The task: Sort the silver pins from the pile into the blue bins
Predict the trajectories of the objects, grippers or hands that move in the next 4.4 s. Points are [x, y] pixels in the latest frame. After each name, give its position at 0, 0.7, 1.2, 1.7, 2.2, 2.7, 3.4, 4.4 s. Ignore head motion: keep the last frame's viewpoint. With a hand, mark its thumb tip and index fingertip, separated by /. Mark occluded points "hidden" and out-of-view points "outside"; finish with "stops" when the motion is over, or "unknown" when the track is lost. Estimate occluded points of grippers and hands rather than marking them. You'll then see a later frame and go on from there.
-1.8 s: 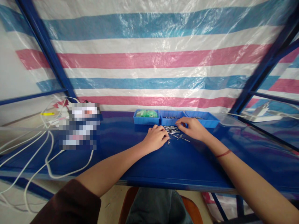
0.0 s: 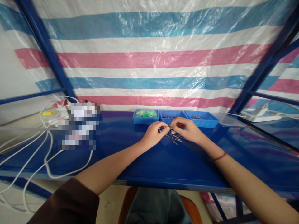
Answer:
silver pin: hidden hidden hidden [170, 128] [169, 125] [178, 116] hidden hidden
left hand: [169, 128]/[169, 128] [174, 142]/[176, 139] [174, 140]/[172, 141] [169, 129]/[170, 129] [167, 125]/[168, 124] [169, 128]/[170, 125] [171, 138]/[171, 137] [167, 136]/[166, 137]
right hand: [171, 126]/[171, 128] [200, 115]/[202, 116] [176, 125]/[175, 128] [171, 131]/[169, 133] [171, 127]/[170, 131] [182, 116]/[180, 117] [186, 116]/[184, 115] [175, 126]/[173, 129]

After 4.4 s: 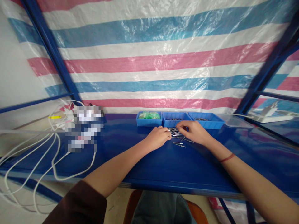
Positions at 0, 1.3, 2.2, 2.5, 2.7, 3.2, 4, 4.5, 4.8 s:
left hand: [171, 138]/[170, 139] [169, 126]/[170, 125] [171, 125]/[171, 124] [171, 126]/[172, 124] [171, 126]/[172, 124] [170, 125]/[171, 125] [173, 137]/[171, 138] [171, 128]/[172, 128] [171, 127]/[172, 127]
right hand: [179, 128]/[177, 131] [175, 124]/[174, 124] [172, 128]/[171, 130] [172, 128]/[170, 131] [171, 129]/[170, 131] [172, 126]/[170, 126] [193, 117]/[191, 116] [172, 128]/[170, 127] [173, 127]/[172, 127]

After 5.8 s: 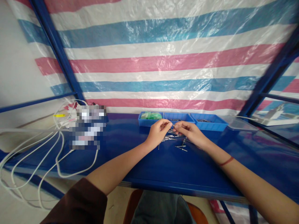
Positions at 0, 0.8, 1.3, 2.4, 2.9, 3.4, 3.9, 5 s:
silver pin: hidden hidden [173, 130] [173, 127] [173, 128] [200, 115] hidden hidden
left hand: [171, 124]/[171, 125] [174, 139]/[173, 139] [172, 130]/[173, 132] [173, 130]/[174, 129] [173, 130]/[174, 131] [172, 138]/[170, 132] [172, 135]/[172, 131] [172, 130]/[173, 130]
right hand: [175, 127]/[174, 129] [205, 117]/[204, 117] [175, 136]/[172, 135] [174, 128]/[174, 129] [174, 128]/[175, 130] [200, 117]/[199, 117] [187, 143]/[186, 138] [176, 130]/[177, 131]

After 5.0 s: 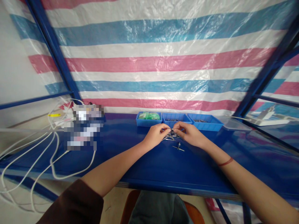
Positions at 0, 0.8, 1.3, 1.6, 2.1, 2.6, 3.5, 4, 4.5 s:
silver pin: [171, 129] [171, 127] [190, 114] hidden hidden hidden hidden hidden hidden
silver pin: hidden hidden hidden hidden hidden hidden [173, 126] [177, 117] hidden
left hand: [170, 130]/[171, 130] [170, 127]/[170, 126] [169, 133]/[169, 131] [171, 143]/[167, 130] [173, 143]/[173, 131] [173, 136]/[174, 130] [172, 130]/[173, 128] [172, 131]/[170, 122] [180, 149]/[180, 148]
right hand: [174, 130]/[174, 131] [171, 131]/[171, 131] [192, 115]/[191, 116] [201, 116]/[199, 115] [181, 136]/[177, 136] [177, 131]/[174, 132] [174, 127]/[173, 126] [181, 121]/[179, 123] [196, 116]/[195, 115]

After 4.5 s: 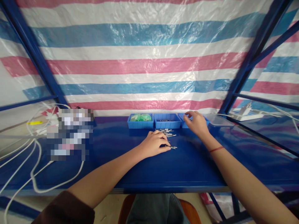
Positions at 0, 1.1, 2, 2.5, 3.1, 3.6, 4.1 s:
left hand: [171, 149]/[171, 147] [162, 129]/[162, 128] [161, 128]/[162, 129] [164, 143]/[159, 144] [159, 137]/[161, 136] [162, 132]/[161, 128] [161, 129]/[161, 129]
right hand: [184, 116]/[184, 115] [165, 129]/[164, 132] [166, 127]/[166, 127] [188, 115]/[189, 112] [166, 134]/[165, 135] [164, 130]/[163, 130] [163, 131]/[162, 131]

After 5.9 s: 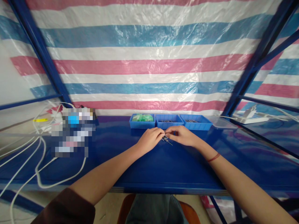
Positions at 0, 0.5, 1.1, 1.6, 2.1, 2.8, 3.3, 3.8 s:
silver pin: [165, 133] [165, 130] [164, 127] [183, 112] hidden hidden hidden hidden
left hand: [164, 134]/[165, 136] [164, 132]/[163, 129] [162, 130]/[163, 130] [161, 135]/[161, 131] [162, 138]/[165, 138] [163, 138]/[164, 136] [163, 134]/[165, 131] [166, 133]/[165, 137]
right hand: [168, 136]/[165, 137] [166, 133]/[164, 135] [167, 129]/[165, 130] [187, 115]/[186, 114] [174, 131]/[169, 130] [174, 133]/[171, 135] [168, 128]/[168, 131] [164, 129]/[163, 129]

